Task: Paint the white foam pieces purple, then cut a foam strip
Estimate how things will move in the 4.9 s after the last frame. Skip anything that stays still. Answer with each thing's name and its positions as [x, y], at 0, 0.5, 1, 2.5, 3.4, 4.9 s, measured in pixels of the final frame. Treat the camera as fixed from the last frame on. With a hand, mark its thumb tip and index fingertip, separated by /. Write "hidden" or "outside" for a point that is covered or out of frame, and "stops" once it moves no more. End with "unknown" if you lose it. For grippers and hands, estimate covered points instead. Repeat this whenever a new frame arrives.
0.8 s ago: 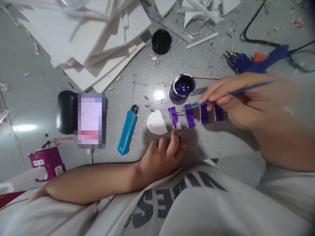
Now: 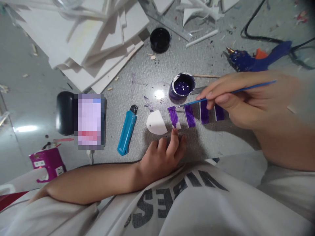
blue paintbrush: [224, 94] [222, 101] [226, 100] hidden [219, 112] [207, 107]
left hand: [175, 146]/[181, 137] [174, 148]/[183, 138] [175, 145]/[180, 137] [178, 151]/[180, 138] [176, 150]/[180, 140] [178, 156]/[181, 140]
right hand: [211, 96]/[203, 100] [205, 105]/[200, 112] [210, 103]/[203, 111] unknown

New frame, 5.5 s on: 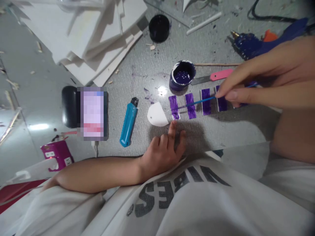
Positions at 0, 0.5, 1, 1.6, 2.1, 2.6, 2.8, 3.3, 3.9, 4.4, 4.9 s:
blue paintbrush: [216, 98] [241, 79] [228, 106] [231, 100] [220, 104] [234, 99] [222, 103] [235, 99] [220, 104] [225, 100] [220, 101]
left hand: [180, 147]/[182, 133] [181, 146]/[181, 133] [177, 140]/[181, 133] [180, 145]/[181, 133] [179, 145]/[181, 132] [180, 149]/[183, 133] [180, 147]/[182, 133] stops
right hand: [222, 102]/[215, 95] [247, 68]/[224, 85] [209, 112]/[199, 113] [209, 107]/[201, 109] [208, 107]/[202, 109] [211, 104]/[203, 108] [210, 106]/[203, 111] [212, 104]/[205, 108] [209, 109]/[198, 111] [208, 104]/[197, 107] [207, 104]/[198, 108]

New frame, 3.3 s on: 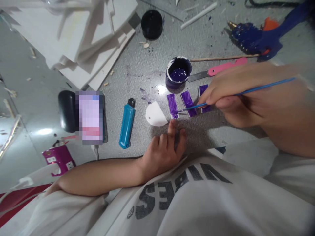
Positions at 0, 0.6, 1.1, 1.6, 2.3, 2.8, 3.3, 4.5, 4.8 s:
blue paintbrush: [234, 95] [218, 101] [222, 96] [217, 98] [219, 101] [230, 95] [223, 94] [218, 99] [218, 98]
right hand: [209, 102]/[203, 105] [206, 107]/[196, 109] [205, 102]/[195, 105] [204, 101]/[195, 106] [206, 106]/[198, 108] [209, 101]/[201, 104] [209, 100]/[200, 104] [208, 105]/[198, 108] [209, 105]/[195, 107]

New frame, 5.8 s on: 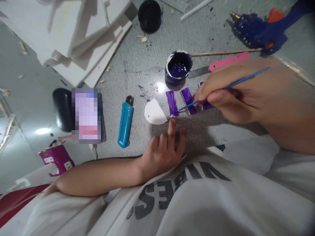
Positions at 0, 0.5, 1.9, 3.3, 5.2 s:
blue paintbrush: [223, 90] [216, 98] [227, 93] [218, 104] hidden
left hand: [182, 140]/[181, 130] [182, 144]/[180, 133] [180, 145]/[183, 132] [175, 141]/[186, 133] [180, 143]/[181, 129]
right hand: [208, 94]/[197, 101] [205, 106]/[195, 108] [212, 102]/[200, 106] [207, 111]/[201, 114] unknown

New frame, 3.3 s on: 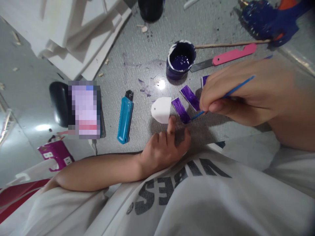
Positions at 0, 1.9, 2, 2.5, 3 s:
blue paintbrush: [221, 98] hidden [286, 42] outside outside
segmented purple and white foam fish: [191, 98] hidden [206, 91] [220, 90] [206, 95]
left hand: [175, 138]/[187, 129] [180, 139]/[182, 125] [181, 140]/[181, 125] [182, 137]/[183, 126] [184, 145]/[174, 117]

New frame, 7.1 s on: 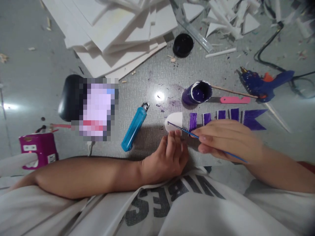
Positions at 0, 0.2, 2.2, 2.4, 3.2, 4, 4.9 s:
blue paintbrush: [207, 142] hidden [202, 140] [203, 140] [209, 138] [212, 138] [212, 137]

